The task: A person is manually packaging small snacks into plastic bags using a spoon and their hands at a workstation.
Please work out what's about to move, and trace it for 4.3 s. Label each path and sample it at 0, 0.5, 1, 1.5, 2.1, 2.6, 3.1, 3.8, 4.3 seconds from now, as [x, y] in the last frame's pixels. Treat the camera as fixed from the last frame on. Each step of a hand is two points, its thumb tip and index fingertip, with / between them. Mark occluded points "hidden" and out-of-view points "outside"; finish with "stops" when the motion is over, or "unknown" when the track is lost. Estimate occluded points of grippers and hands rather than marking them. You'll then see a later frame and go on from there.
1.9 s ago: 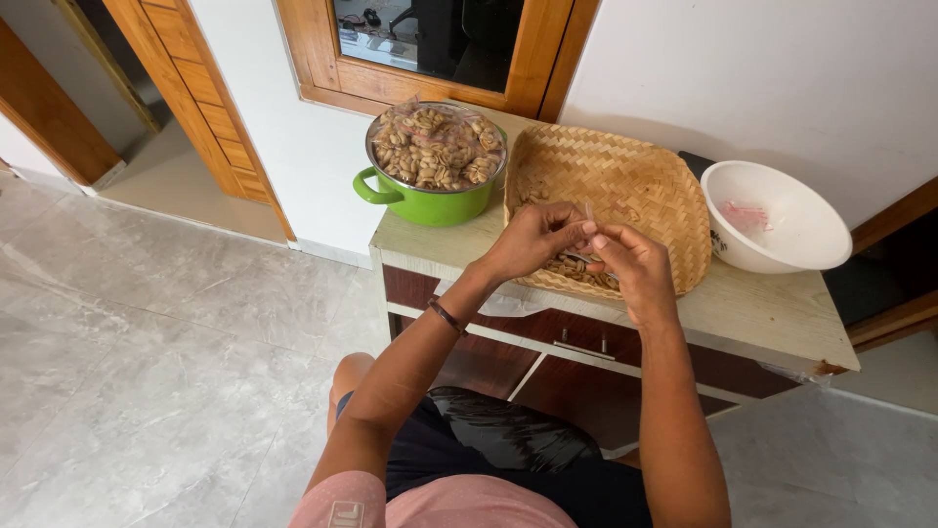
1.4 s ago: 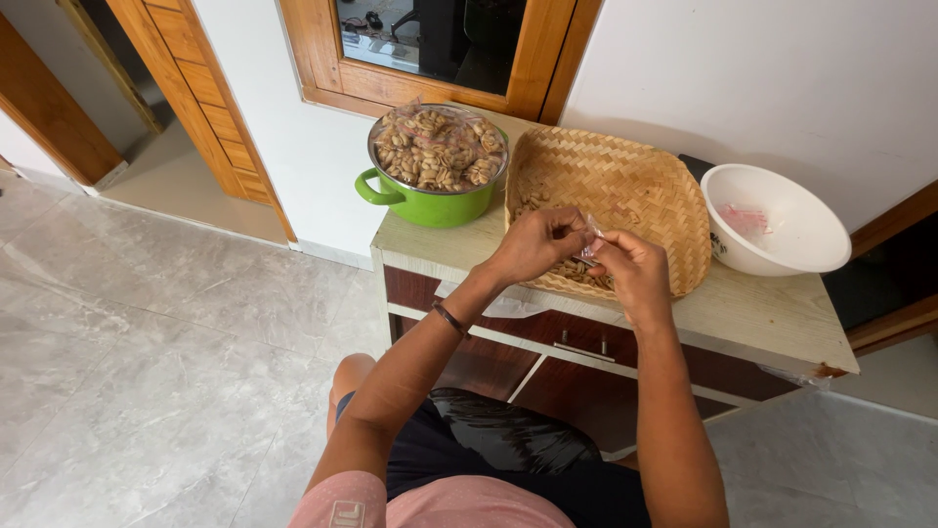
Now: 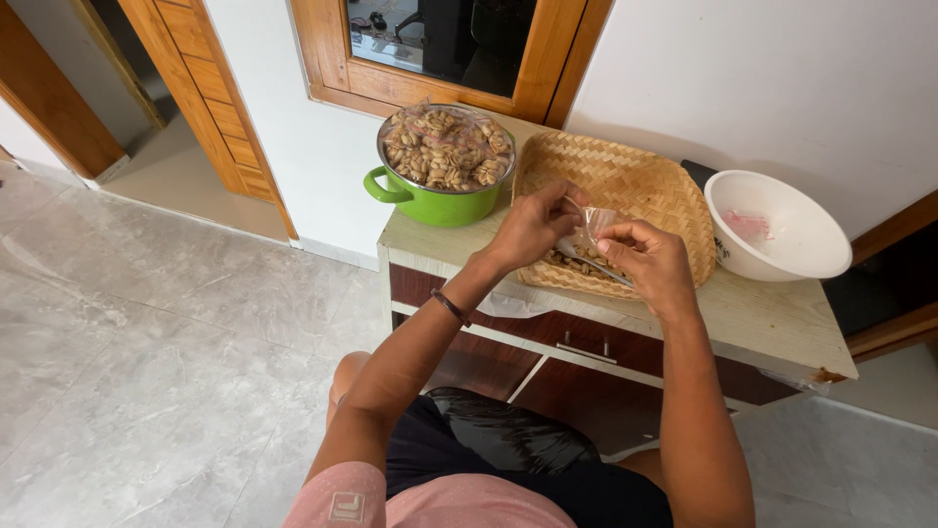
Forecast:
small clear plastic bag: [591, 230] [597, 227] [589, 221] [566, 181] [560, 188] [564, 190] [567, 194] [568, 199] [576, 208]
metal spoon: [598, 267] [598, 267] [598, 267] [583, 249] [599, 198] [601, 222] [619, 241] [637, 225] [681, 176]
left hand: [576, 225]/[588, 205] [602, 256]/[606, 207] [599, 238]/[596, 200] [581, 197]/[560, 154] [573, 205]/[558, 160] [576, 210]/[562, 163] [579, 216]/[566, 168] [579, 218]/[572, 169] [586, 222]/[582, 175]
right hand: [595, 245]/[599, 234] [601, 228]/[604, 234] [617, 206]/[608, 223] [595, 268]/[598, 270] [615, 214]/[608, 215] [592, 226]/[589, 226] [618, 244]/[609, 239] [657, 206]/[649, 215] [730, 147]/[718, 160]

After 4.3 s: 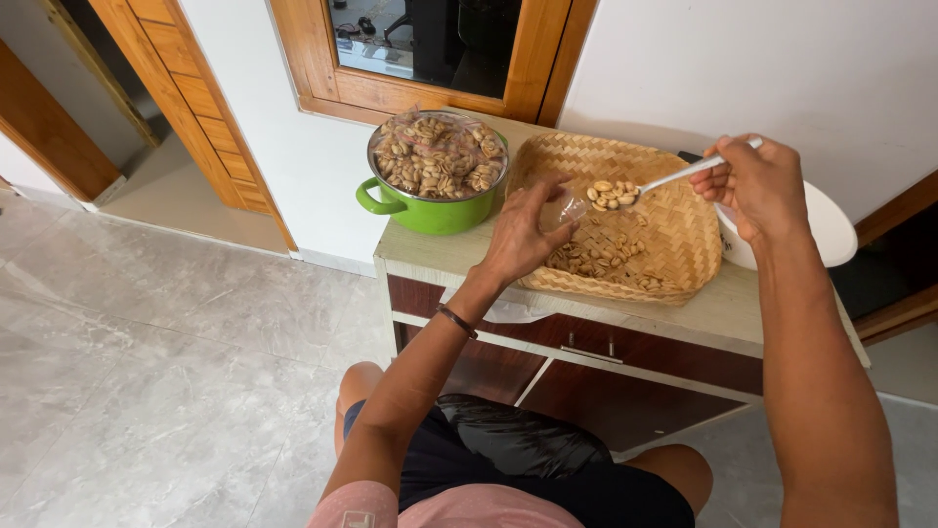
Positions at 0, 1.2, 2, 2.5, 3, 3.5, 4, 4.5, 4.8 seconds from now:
small clear plastic bag: [566, 213] [558, 230] [559, 238] [572, 221] [560, 224] [569, 235] [601, 242] [605, 226] [604, 228]
metal spoon: [667, 179] [654, 220] [639, 254] [610, 265] [644, 252] [636, 277] [605, 282] stops
left hand: [576, 226]/[569, 179] [566, 233]/[574, 223] [543, 233]/[541, 234] [560, 207]/[570, 211] [540, 208]/[564, 206] [570, 216]/[574, 219] [590, 226]/[605, 217] [600, 261]/[611, 192] [599, 260]/[606, 199]
right hand: [718, 142]/[707, 156] [699, 189]/[687, 204] [678, 233]/[664, 242] [638, 255]/[628, 257] [692, 240]/[684, 252] [656, 271]/[657, 276] [633, 266]/[643, 254] [602, 237]/[603, 246] [605, 230]/[605, 244]

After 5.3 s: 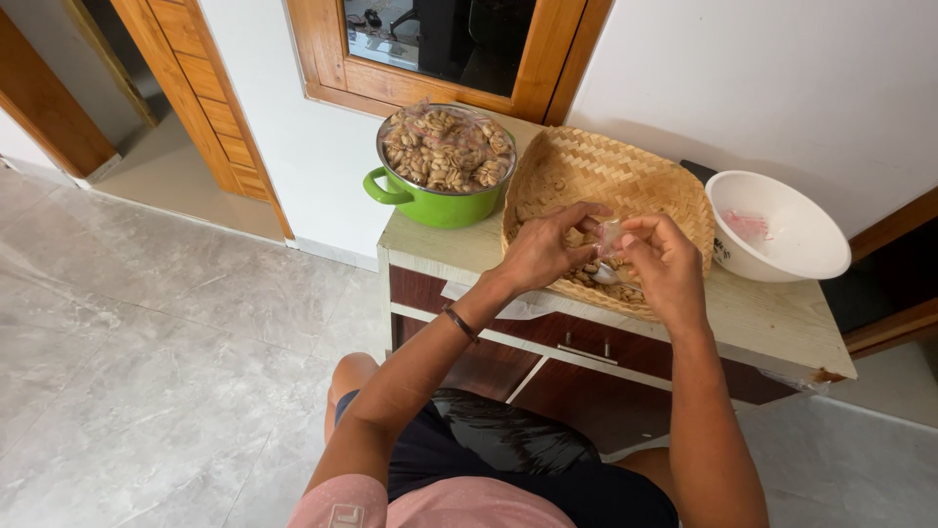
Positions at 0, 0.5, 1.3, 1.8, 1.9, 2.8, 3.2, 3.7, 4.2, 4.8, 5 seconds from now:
small clear plastic bag: [607, 238] [598, 238] [595, 249] [590, 240] [584, 236] [575, 220] [573, 218] [573, 220] [574, 223] [590, 249] [590, 249]
metal spoon: [616, 279] [616, 279] [616, 279] [616, 279] [616, 279] [667, 264] [637, 268] [630, 282] [650, 276] [672, 242] [661, 227]
left hand: [596, 256]/[607, 214] [592, 252]/[602, 213] [610, 283]/[609, 240] [600, 269]/[600, 242] [599, 251]/[598, 217] [594, 236]/[587, 192] [593, 234]/[586, 190] [595, 237]/[587, 190] [592, 237]/[584, 193] [592, 276]/[605, 222] [592, 279]/[607, 226]
right hand: [627, 241]/[623, 228] [615, 236]/[625, 213] [614, 246]/[618, 224] [656, 240]/[659, 229] [705, 256]/[708, 245] [698, 294]/[691, 282] [678, 288]/[665, 280] [667, 294]/[651, 286] [706, 285]/[694, 280] [731, 217]/[718, 211] [707, 187]/[689, 195]

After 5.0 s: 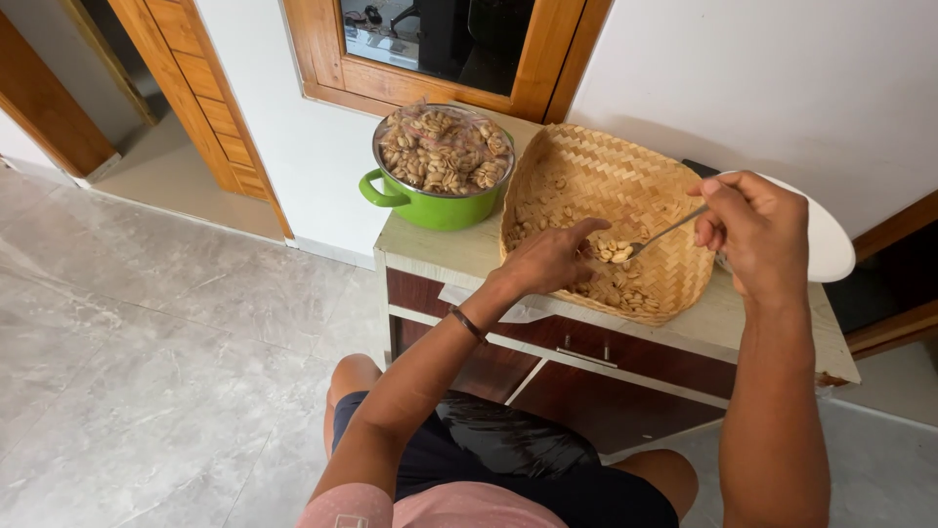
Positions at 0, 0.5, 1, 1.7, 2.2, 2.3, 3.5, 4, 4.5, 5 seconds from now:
metal spoon: [663, 232] [651, 223] [671, 227] [686, 258] [672, 251] [671, 252] [631, 293] [633, 280] stops
left hand: [593, 279]/[608, 225] [594, 285]/[608, 227] [593, 279]/[599, 240] [593, 278]/[610, 236] [592, 277]/[604, 237] [595, 280]/[606, 234] [595, 248]/[579, 260] [582, 246]/[585, 247] [591, 274]/[595, 238] [587, 245]/[599, 225]
right hand: [710, 186]/[692, 194] [698, 158]/[679, 194] [742, 189]/[712, 203] [779, 240]/[742, 247] [758, 259]/[727, 253] [758, 261]/[727, 255] [693, 292]/[673, 299] [717, 324]/[718, 310] [741, 352]/[746, 344] [800, 323]/[812, 321]

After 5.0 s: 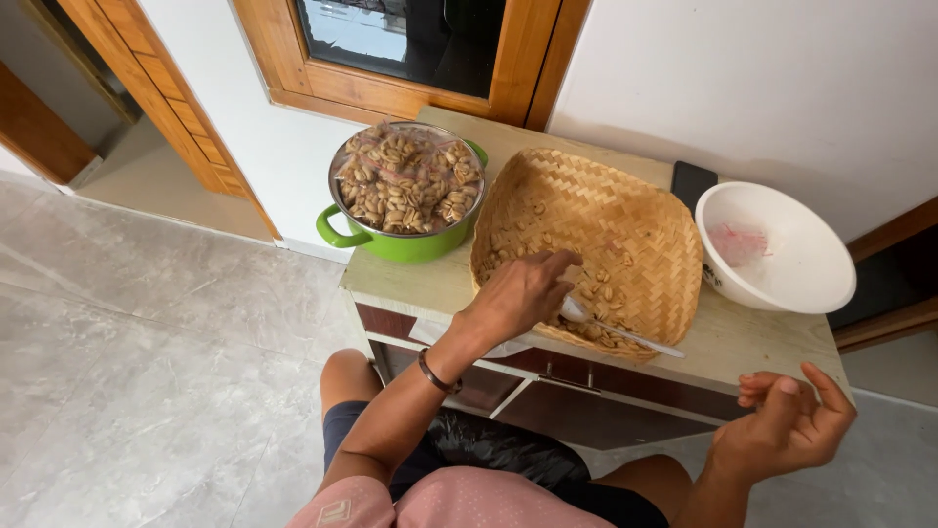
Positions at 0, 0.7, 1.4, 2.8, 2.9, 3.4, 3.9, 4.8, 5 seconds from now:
small clear plastic bag: [566, 279] [586, 278] [591, 278] [527, 223] [527, 224] [526, 218] [527, 222] [528, 226] [531, 228]
metal spoon: [620, 331] [620, 331] [620, 331] [608, 324] [613, 313] [579, 212] [601, 282] [603, 284] [625, 278]
left hand: [563, 283]/[575, 263] [612, 301]/[607, 235] [607, 302]/[611, 240] [545, 237]/[531, 188] [544, 237]/[530, 190] [545, 234]/[526, 184] [543, 235]/[528, 189] [546, 239]/[533, 191] [548, 244]/[535, 194]
right hand: [791, 375]/[804, 371] [582, 310]/[614, 247] [583, 314]/[625, 255] [658, 349]/[659, 348] [670, 335]/[675, 350] [616, 218]/[620, 228] [649, 281]/[659, 303] [659, 270]/[659, 301] [687, 268]/[675, 289]

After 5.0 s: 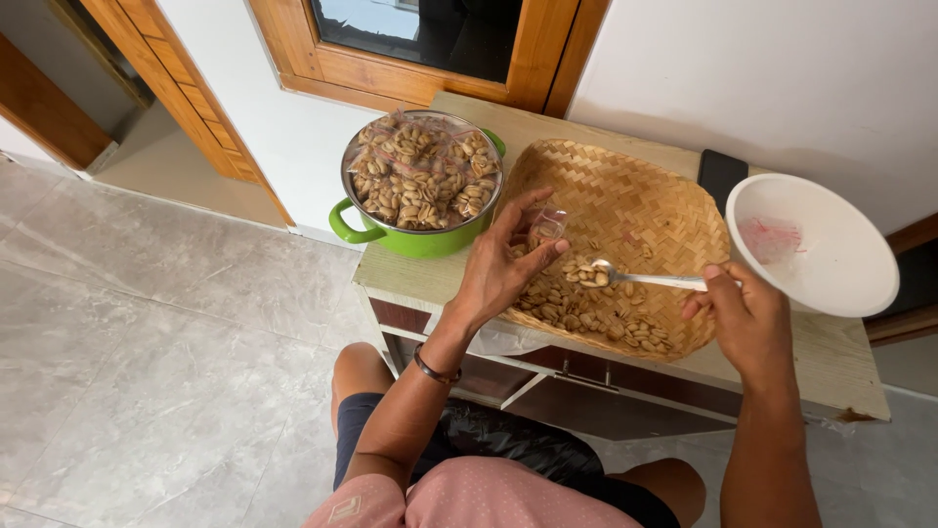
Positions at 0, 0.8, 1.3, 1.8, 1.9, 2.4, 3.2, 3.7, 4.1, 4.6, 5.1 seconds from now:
small clear plastic bag: [545, 229] [572, 265] [565, 267] [566, 269] [574, 274] [576, 276] [595, 283] [596, 285] [589, 280] [592, 268] [592, 268]
metal spoon: [642, 279] [669, 242] [660, 237] [620, 326] stops
left hand: [563, 246]/[550, 192] [575, 290]/[576, 225] [568, 293]/[569, 217] [573, 287]/[577, 212] [584, 294]/[595, 217] [589, 296]/[593, 218] [593, 302]/[610, 225] [598, 308]/[620, 227] [594, 306]/[613, 228] [594, 287]/[610, 230] [604, 287]/[618, 240]
right hand: [709, 269]/[694, 291] [739, 202]/[736, 258] [732, 188]/[721, 232] [683, 304]/[697, 266] [654, 283]/[661, 259] [769, 266]/[772, 260] [592, 299]/[601, 266] [608, 291]/[606, 275] [607, 285]/[607, 276] [601, 300]/[612, 252] [599, 297]/[613, 271]

